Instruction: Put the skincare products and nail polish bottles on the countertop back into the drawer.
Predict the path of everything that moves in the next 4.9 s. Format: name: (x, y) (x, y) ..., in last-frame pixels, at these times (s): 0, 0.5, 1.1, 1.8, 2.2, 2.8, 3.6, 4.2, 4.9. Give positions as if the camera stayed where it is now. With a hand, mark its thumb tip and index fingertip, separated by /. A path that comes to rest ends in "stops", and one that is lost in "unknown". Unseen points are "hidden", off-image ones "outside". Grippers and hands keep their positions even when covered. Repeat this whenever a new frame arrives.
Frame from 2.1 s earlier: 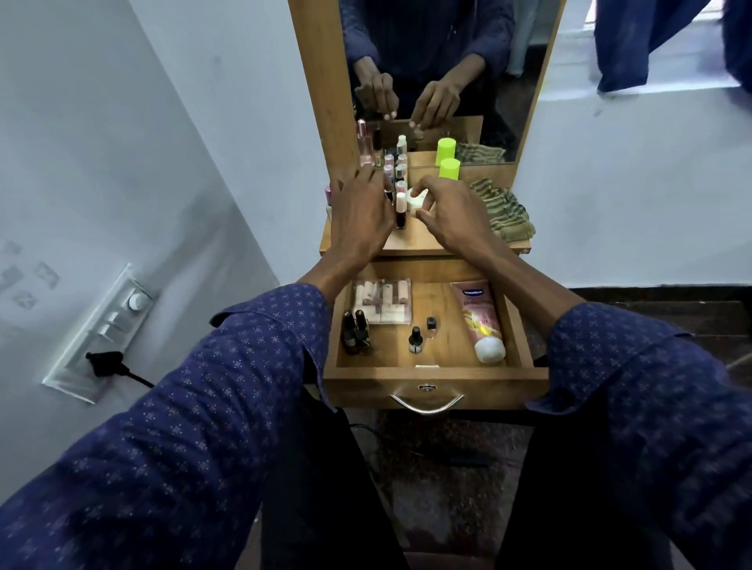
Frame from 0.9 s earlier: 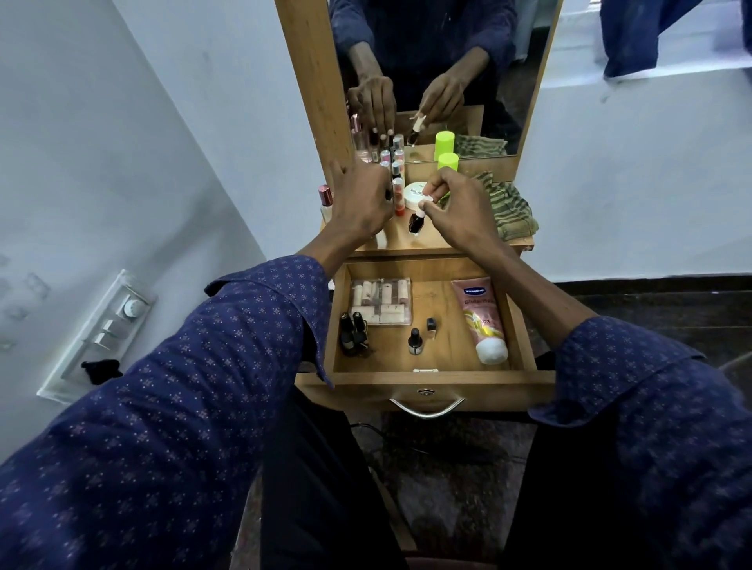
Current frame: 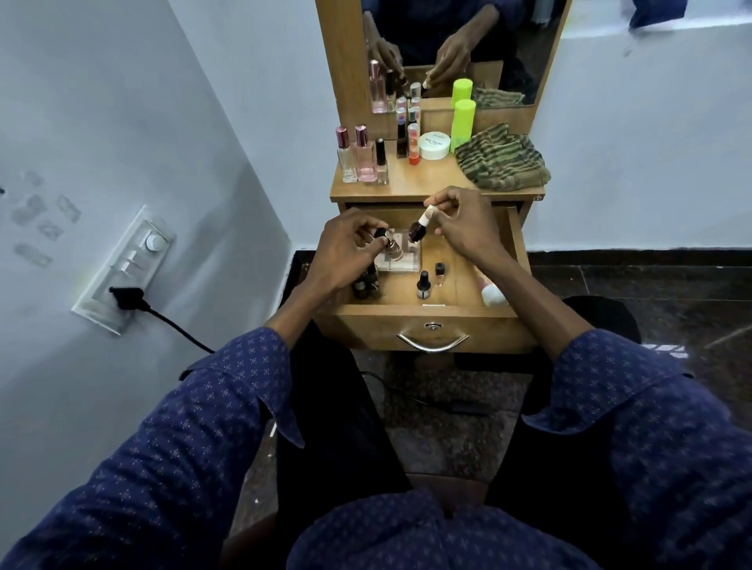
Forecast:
dark nail polish bottle with white cap: (421, 226) (405, 259) (391, 277) (402, 284) (434, 288) (462, 281) stops
nude nail polish bottle with wide black cap: (388, 242) (387, 267) (365, 286) (378, 289) (409, 288) (431, 245) (435, 256) stops
orange and pink lip balm tube: (414, 145) (414, 145) (414, 145) (414, 145) (414, 145) (414, 145) (413, 145) (413, 146) (429, 151)
left hand: (384, 240)/(385, 230) (386, 268)/(387, 257) (356, 280)/(364, 269) (375, 290)/(376, 278) (408, 290)/(408, 279) (434, 254)/(435, 247) (421, 153)/(422, 149) (391, 124)/(393, 125) (399, 114)/(404, 122)
right hand: (429, 211)/(427, 207) (403, 252)/(408, 246) (387, 266)/(391, 255) (401, 280)/(401, 267) (440, 288)/(434, 275) (464, 278)/(467, 272) (442, 178)/(446, 174) (411, 136)/(420, 120) (431, 143)/(436, 129)

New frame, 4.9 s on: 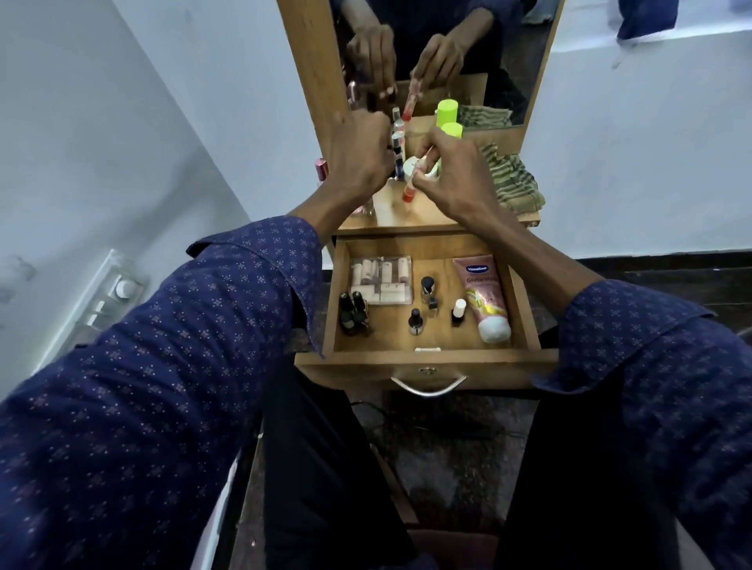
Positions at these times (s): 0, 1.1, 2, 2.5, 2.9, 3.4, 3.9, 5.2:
dark nail polish bottle with white cap: (458, 313) (458, 313) (458, 313) (458, 318) (456, 319) (372, 335) (357, 334) (358, 339)
orange and pink lip balm tube: (415, 181) (403, 317) (348, 346) (340, 349) stops
left hand: (381, 146)/(386, 155) (369, 331)/(364, 324) (343, 342)/(344, 329) (341, 339)/(344, 333) (341, 339)/(344, 334) (339, 337)/(343, 330) (338, 336)/(344, 331) (362, 301)/(359, 300)
right hand: (416, 175)/(421, 160) (408, 304)/(411, 293) (357, 343)/(353, 346) (448, 310)/(455, 299) (454, 320)/(455, 310) (372, 345)/(369, 329) (360, 344)/(355, 338) (384, 305)/(378, 300)

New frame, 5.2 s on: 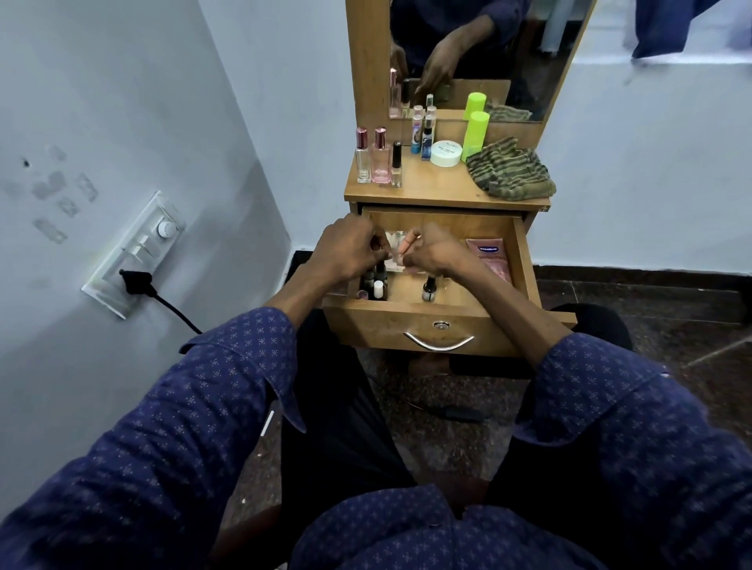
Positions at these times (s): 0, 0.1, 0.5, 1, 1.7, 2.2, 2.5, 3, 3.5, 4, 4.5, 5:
blue nail polish bottle: (427, 145) (427, 145) (427, 145) (427, 145) (431, 165) (430, 233) (430, 253) (427, 267) (426, 272) stops
slim beige nail polish bottle with tall black cap: (397, 165) (397, 165) (398, 166) (399, 168) (413, 177) (403, 246) (400, 259) (393, 276) (392, 279) hidden hidden hidden
left hand: (388, 253)/(385, 253) (398, 236)/(390, 235) (423, 147)/(420, 147) (411, 156)/(408, 141) (408, 159)/(417, 157) (390, 240)/(406, 232) (386, 247)/(398, 242) (395, 263)/(402, 254) (392, 266)/(402, 257) (406, 269)/(407, 253) (424, 285)/(428, 268) (420, 288)/(419, 275)
right hand: (405, 263)/(402, 256) (411, 242)/(409, 234) (447, 160)/(445, 156) (443, 133)/(435, 106) (436, 149)/(441, 144) (443, 218)/(450, 219) (442, 240)/(448, 240) (432, 250)/(439, 251) (423, 258)/(430, 255) (436, 240)/(443, 247) (466, 253)/(454, 248) (437, 259)/(447, 256)

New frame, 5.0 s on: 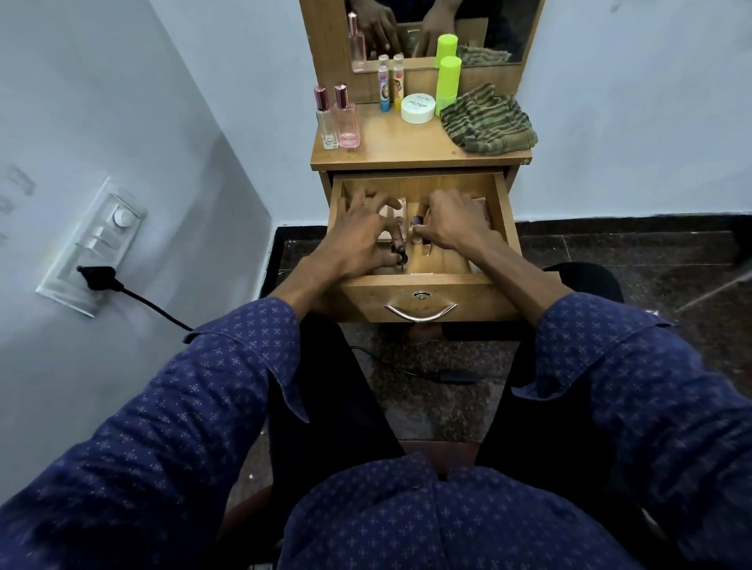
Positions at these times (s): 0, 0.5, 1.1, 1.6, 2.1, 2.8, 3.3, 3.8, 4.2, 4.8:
nude nail polish bottle with wide black cap: (417, 224) (406, 230) (381, 256) (376, 254) hidden hidden hidden hidden hidden hidden
round nail polish bottle with tapered black cap: (399, 257) (372, 262) hidden hidden hidden hidden hidden hidden hidden hidden
left hand: (398, 259)/(396, 246) (366, 260)/(368, 247) (363, 269)/(363, 255) (364, 270)/(362, 260) (363, 273)/(361, 258) (366, 269)/(362, 249) (379, 245)/(372, 233) (385, 146)/(384, 132) (378, 80)/(381, 58) (378, 55)/(389, 66)
right hand: (415, 227)/(424, 223) (399, 236)/(417, 229) (379, 253)/(393, 246) (390, 251)/(379, 244) (386, 265)/(389, 268) (406, 226)/(404, 222) (394, 243)/(396, 233) (413, 120)/(410, 121) (416, 58)/(415, 61) (403, 73)/(401, 62)

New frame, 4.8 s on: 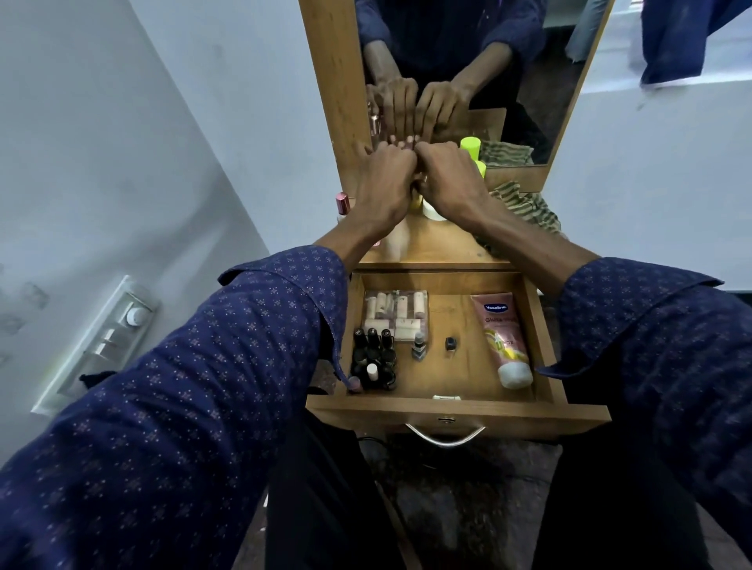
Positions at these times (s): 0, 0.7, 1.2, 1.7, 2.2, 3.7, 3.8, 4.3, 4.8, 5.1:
blue and pink lip balm tube: hidden (437, 311) (399, 370) (371, 376) (371, 383) hidden hidden hidden hidden hidden
yellow and pink lip balm tube: (417, 192) (449, 315) (415, 373) (387, 379) (381, 384) stops
left hand: (399, 167)/(410, 175) (423, 295)/(428, 287) (388, 356)/(391, 346) (368, 376)/(373, 364) (367, 393)/(374, 382) (372, 379)/(379, 378) (372, 377)/(378, 376) (392, 356)/(398, 346) (420, 348)/(421, 339) (413, 332)/(403, 330)
right hand: (425, 180)/(423, 170) (444, 295)/(447, 288) (414, 361)/(416, 351) (385, 379)/(388, 372) (380, 390)/(392, 380) (416, 376)/(398, 379) (416, 376)/(398, 379) (452, 333)/(437, 336) (452, 355)/(446, 336) (451, 357)/(447, 344)

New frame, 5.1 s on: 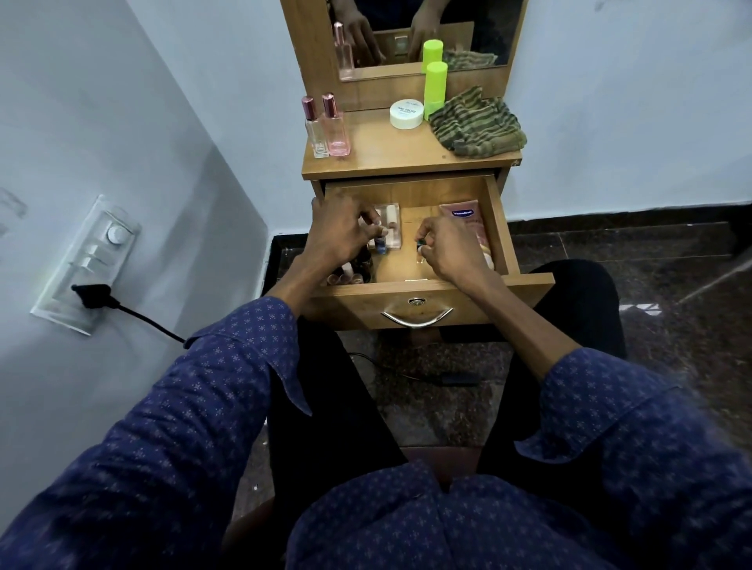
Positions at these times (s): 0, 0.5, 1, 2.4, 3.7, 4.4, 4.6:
small clear nail polish bottle with short black cap: (421, 247) (407, 254) (380, 249) (364, 260) hidden hidden hidden
clear perfume bottle with metallic pink cap: (315, 128) (315, 128) (315, 128) (315, 128) (367, 222) (365, 228) (371, 238)
pink perfume bottle with metallic pink cap: (336, 127) (336, 127) (336, 127) (336, 127) (399, 241) (383, 247) (386, 243)
left hand: (384, 228)/(375, 228) (379, 237)/(372, 234) (374, 236)/(373, 225) (325, 153)/(294, 113) (372, 225)/(360, 206) (369, 230)/(358, 214) (371, 243)/(366, 224)
right hand: (421, 254)/(417, 243) (407, 253)/(407, 245) (389, 258)/(386, 251) (347, 138)/(352, 110) (393, 235)/(403, 236) (396, 265)/(389, 242) (403, 266)/(393, 243)

